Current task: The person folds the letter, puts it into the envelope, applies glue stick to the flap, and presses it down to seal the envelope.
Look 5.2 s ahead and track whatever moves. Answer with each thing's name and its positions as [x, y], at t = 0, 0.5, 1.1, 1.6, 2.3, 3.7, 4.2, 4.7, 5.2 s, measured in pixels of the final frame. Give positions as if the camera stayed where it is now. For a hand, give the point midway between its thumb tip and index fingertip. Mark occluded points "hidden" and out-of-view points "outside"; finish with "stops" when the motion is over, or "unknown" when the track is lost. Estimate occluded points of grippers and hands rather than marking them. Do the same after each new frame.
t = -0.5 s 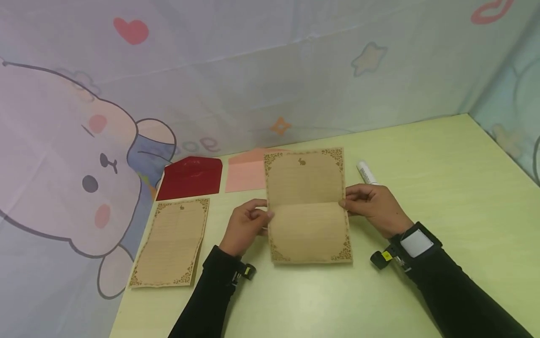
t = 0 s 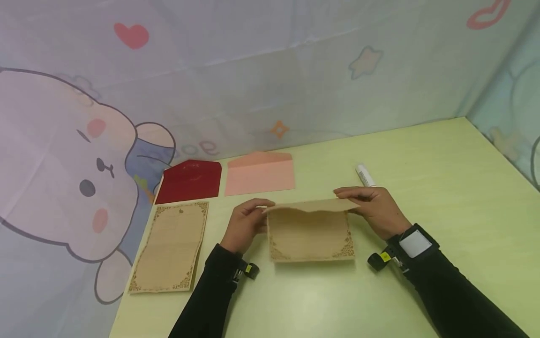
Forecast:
tan letter paper with ornate border: [310, 225] [308, 229] [306, 235] [306, 230] [302, 238] [296, 231] [299, 233] [302, 226] [296, 227]
left hand: [278, 204] [282, 203] [295, 203] [281, 200] [287, 202] [283, 201] stops
right hand: [343, 196] [337, 199] [301, 206] [326, 200] [296, 207] [297, 197] [299, 203] [327, 201] [301, 199]

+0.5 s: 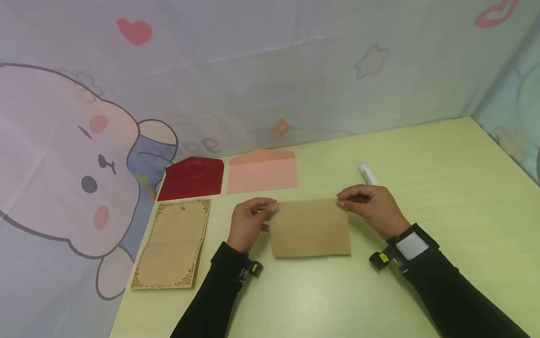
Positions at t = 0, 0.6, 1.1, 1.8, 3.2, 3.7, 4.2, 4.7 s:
tan letter paper with ornate border: [310, 228] [308, 234] [308, 229] [304, 237] [298, 230] [301, 231] [304, 225] [298, 226]
left hand: [284, 201] [298, 202] [283, 198] [290, 201] [285, 200] stops
right hand: [339, 198] [303, 205] [328, 199] [298, 206] [300, 195] [301, 201] [329, 200] [303, 197]

